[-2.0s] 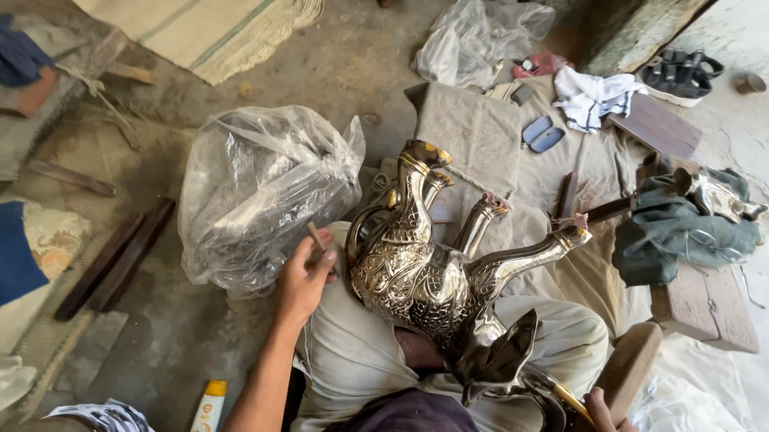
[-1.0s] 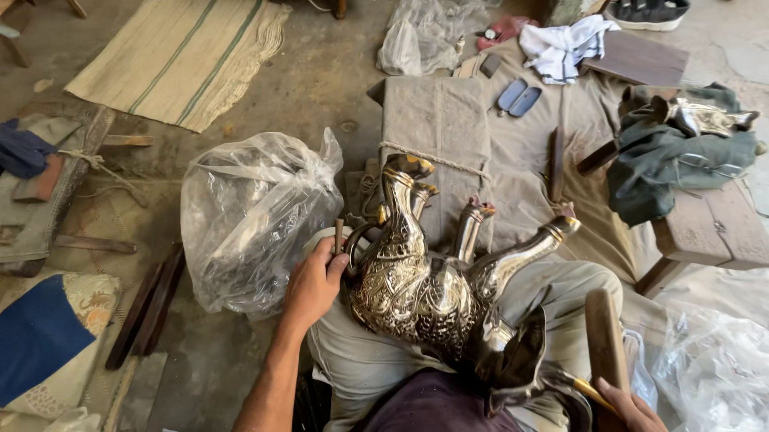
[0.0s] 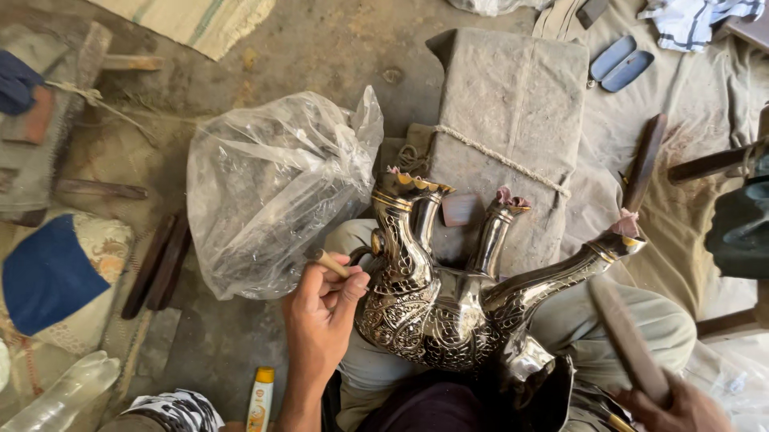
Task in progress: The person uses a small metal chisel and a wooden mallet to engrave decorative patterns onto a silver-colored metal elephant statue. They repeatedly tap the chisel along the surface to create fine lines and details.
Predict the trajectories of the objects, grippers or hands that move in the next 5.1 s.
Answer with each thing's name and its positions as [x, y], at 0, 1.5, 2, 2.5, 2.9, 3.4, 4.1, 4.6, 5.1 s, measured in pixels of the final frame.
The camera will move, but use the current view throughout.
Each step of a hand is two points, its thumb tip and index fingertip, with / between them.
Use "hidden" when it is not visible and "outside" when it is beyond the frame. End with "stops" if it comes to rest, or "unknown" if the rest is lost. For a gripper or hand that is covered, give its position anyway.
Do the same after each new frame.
silver engraved elephant statue: [454, 322] [454, 322] [454, 322] [454, 322] [454, 322] [464, 321] [454, 341] [473, 344] [473, 344]
small metal chisel: [336, 266] [346, 278] [354, 275] [349, 271] [346, 280] [372, 244] [361, 261] [332, 286] [401, 286]
flat wooden mallet stick: [630, 346] hidden [625, 413] [625, 413] [625, 413] [625, 413] [616, 414] [626, 421] [736, 413]
left hand: [360, 279]/[347, 266] [367, 286]/[352, 273] [375, 285]/[360, 269] [371, 285]/[362, 272] [370, 294]/[360, 281] [383, 267]/[371, 247] [374, 272]/[366, 255] [357, 298]/[342, 274] [423, 299]/[411, 268]
right hand: [619, 386]/[644, 381] [531, 247]/[533, 235] [586, 271]/[587, 269] [615, 286]/[612, 277] [586, 400]/[621, 404] [666, 416]/[647, 409] [610, 417]/[583, 415] outside [680, 420]/outside

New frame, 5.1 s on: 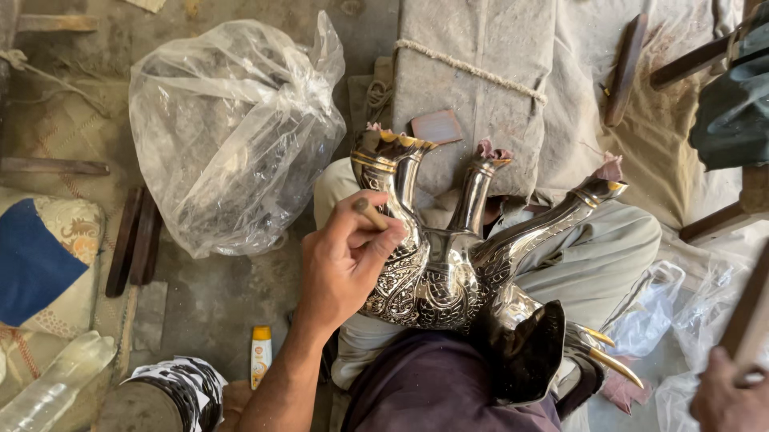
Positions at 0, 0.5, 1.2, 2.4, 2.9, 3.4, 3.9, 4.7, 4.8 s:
small metal chisel: [376, 218] [443, 207] [441, 204] [433, 204] [440, 199] [408, 219] [376, 239] [397, 242] [402, 250]
flat wooden mallet stick: [747, 330] [668, 170] [614, 180] [665, 132] [671, 105] hidden hidden outside [643, 146]
left hand: [401, 229]/[386, 198] [454, 226]/[449, 197] [451, 222]/[445, 194] [448, 220]/[435, 202] [453, 220]/[440, 211] [454, 203]/[444, 181] [399, 258]/[386, 228] [428, 238]/[410, 222] [428, 241]/[412, 229]
right hand: [688, 344]/[686, 363] [621, 240]/[661, 204] [610, 205]/[617, 176] [615, 193]/[628, 169] [620, 193]/[638, 159] [560, 170]/[573, 154] [585, 191]/[604, 184] [658, 224]/[701, 163] [641, 201]/[666, 157]

